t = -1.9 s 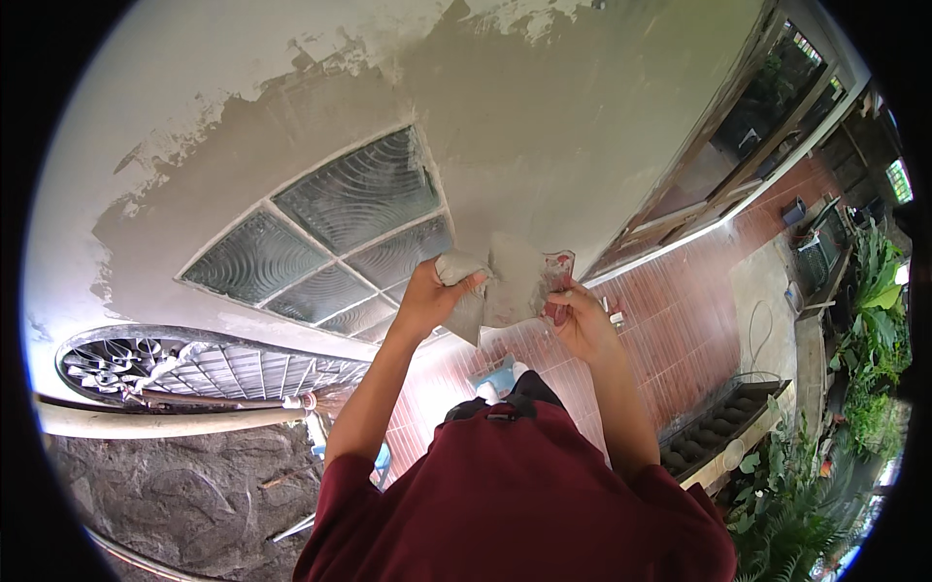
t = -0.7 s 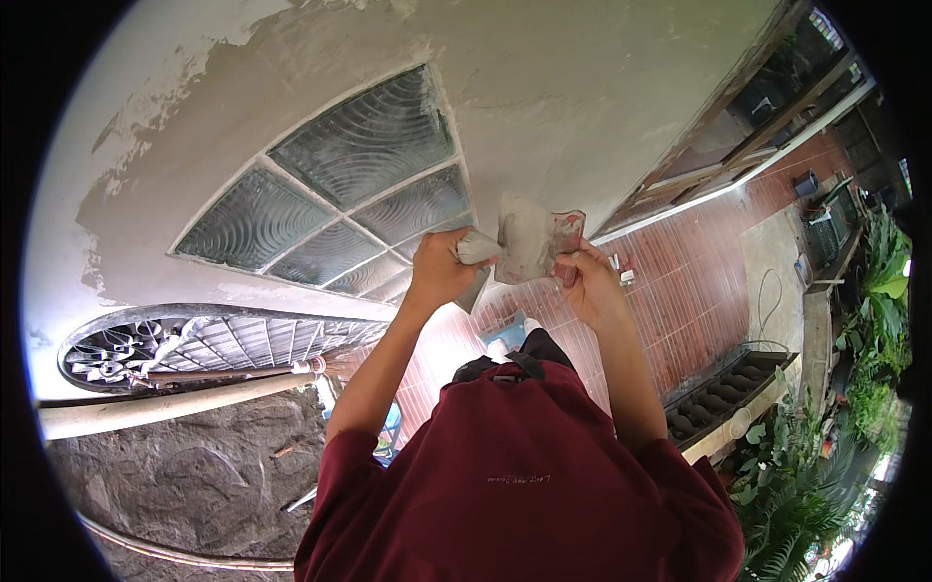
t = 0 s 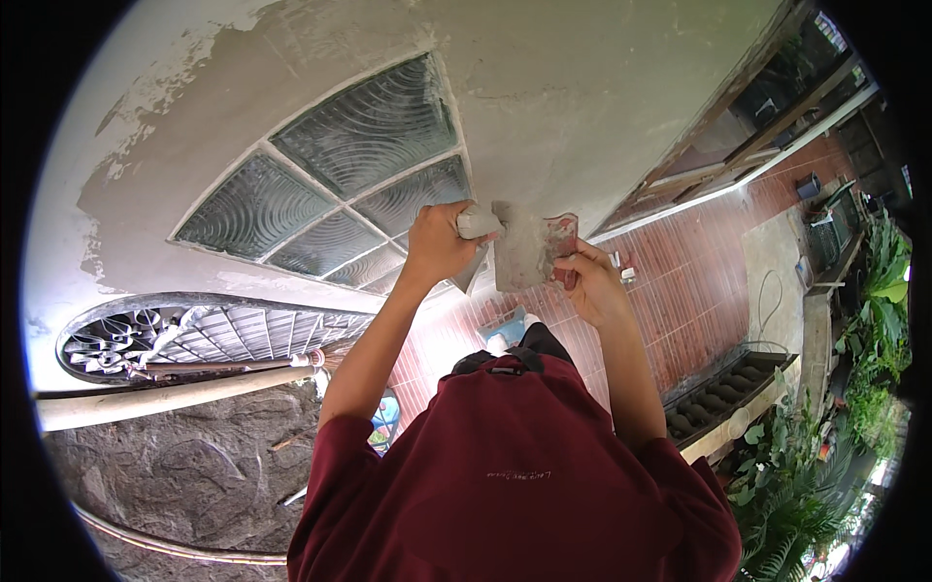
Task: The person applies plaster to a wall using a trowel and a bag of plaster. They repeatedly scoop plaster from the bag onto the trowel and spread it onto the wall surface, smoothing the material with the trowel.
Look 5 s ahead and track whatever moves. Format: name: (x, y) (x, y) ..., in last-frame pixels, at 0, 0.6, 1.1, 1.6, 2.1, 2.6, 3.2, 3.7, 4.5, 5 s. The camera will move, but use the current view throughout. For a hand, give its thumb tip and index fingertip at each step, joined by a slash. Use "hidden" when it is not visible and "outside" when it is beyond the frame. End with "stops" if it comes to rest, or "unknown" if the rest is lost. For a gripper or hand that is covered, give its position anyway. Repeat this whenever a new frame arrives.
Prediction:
plaster-coated putty knife with grey handle: (475, 234) (465, 227) (468, 231) (423, 241) (435, 253) (502, 240) (500, 249) (476, 224) (452, 243) (441, 242)
wide flat trowel with red grip: (533, 247) (526, 260) (522, 259) (552, 228) (576, 219) (566, 238) (563, 243) (560, 246) (589, 221) (612, 198)
left hand: (488, 233)/(479, 222) (483, 221)/(475, 206) (479, 226)/(471, 215) (435, 217)/(431, 213) (446, 232)/(442, 230) (520, 233)/(512, 218) (522, 248)/(513, 231) (496, 208)/(483, 198) (465, 235)/(454, 216) (442, 230)/(433, 221)
right hand: (558, 258)/(549, 241) (554, 266)/(547, 254) (550, 271)/(536, 247) (581, 246)/(574, 224) (607, 228)/(599, 208) (596, 259)/(583, 240) (593, 267)/(582, 247) (589, 267)/(578, 247) (626, 236)/(620, 213) (648, 198)/(633, 185)

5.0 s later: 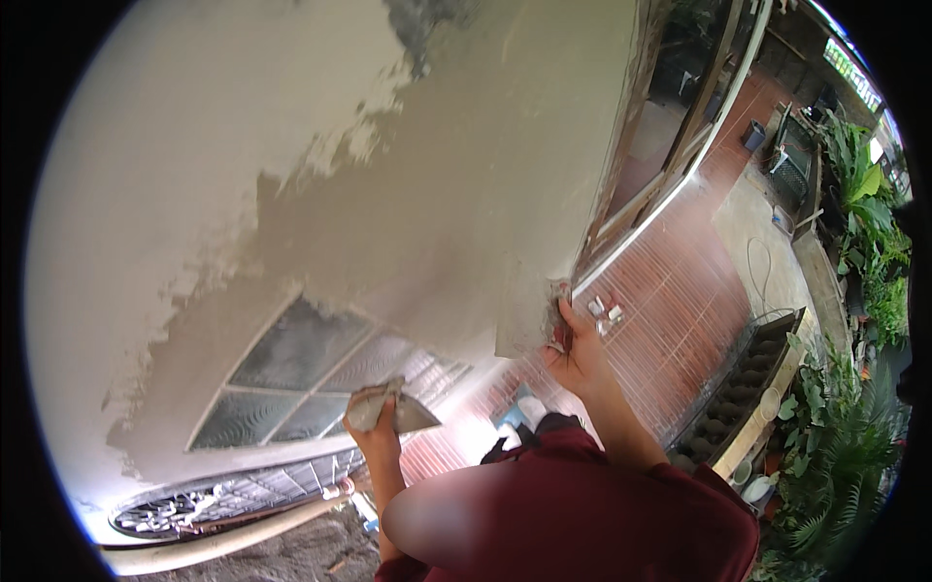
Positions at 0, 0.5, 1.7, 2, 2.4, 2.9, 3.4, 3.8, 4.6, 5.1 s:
plaster-coated putty knife with grey handle: (393, 407) (420, 409) (407, 413) (409, 422) (417, 412) (422, 408) (427, 409) (433, 396) (484, 303) (500, 300)
wide flat trowel with red grip: (530, 316) (611, 137) (647, 74) (608, 102) (589, 94) (591, 94) (578, 90) (692, 236) (569, 291) (560, 294)
left hand: (391, 398)/(381, 392) (415, 395)/(405, 392) (395, 394)/(388, 393) (399, 406)/(390, 403) (407, 397)/(400, 395) (411, 393)/(404, 390) (417, 394)/(410, 391) (425, 379)/(415, 375) (499, 281)/(487, 281) (523, 288)/(510, 273)
right hand: (565, 301)/(547, 293) (603, 174)/(615, 143) (627, 90)/(649, 61) (640, 92)/(644, 76) (620, 81)/(624, 67) (625, 82)/(628, 67) (613, 74)/(611, 58) (708, 238)/(707, 218) (600, 269)/(590, 265) (585, 277)/(576, 271)

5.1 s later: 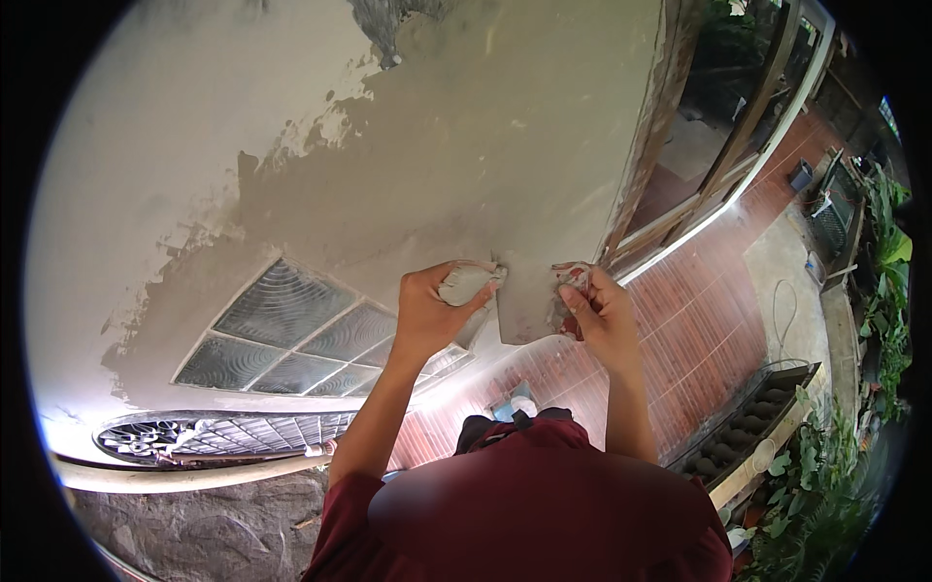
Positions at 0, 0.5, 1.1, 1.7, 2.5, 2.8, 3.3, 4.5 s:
plaster-coated putty knife with grey handle: (470, 294) (483, 302) (486, 299) (503, 328) (423, 322) (417, 359) (400, 382) (388, 391)
wide flat trowel with red grip: (536, 298) (538, 295) (540, 297) (549, 289) (565, 257) (638, 88) outside outside
left hand: (495, 286)/(486, 269) (495, 306)/(488, 291) (494, 305)/(483, 290) (503, 338)/(499, 321) (432, 295)/(423, 287) (415, 334)/(411, 331) (396, 358)/(392, 355) (386, 371)/(384, 366)
right hand: (564, 286)/(558, 277) (566, 286)/(563, 277) (569, 287)/(566, 280) (576, 283)/(574, 279) (591, 249)/(584, 242) (627, 132)/(635, 103) outside outside

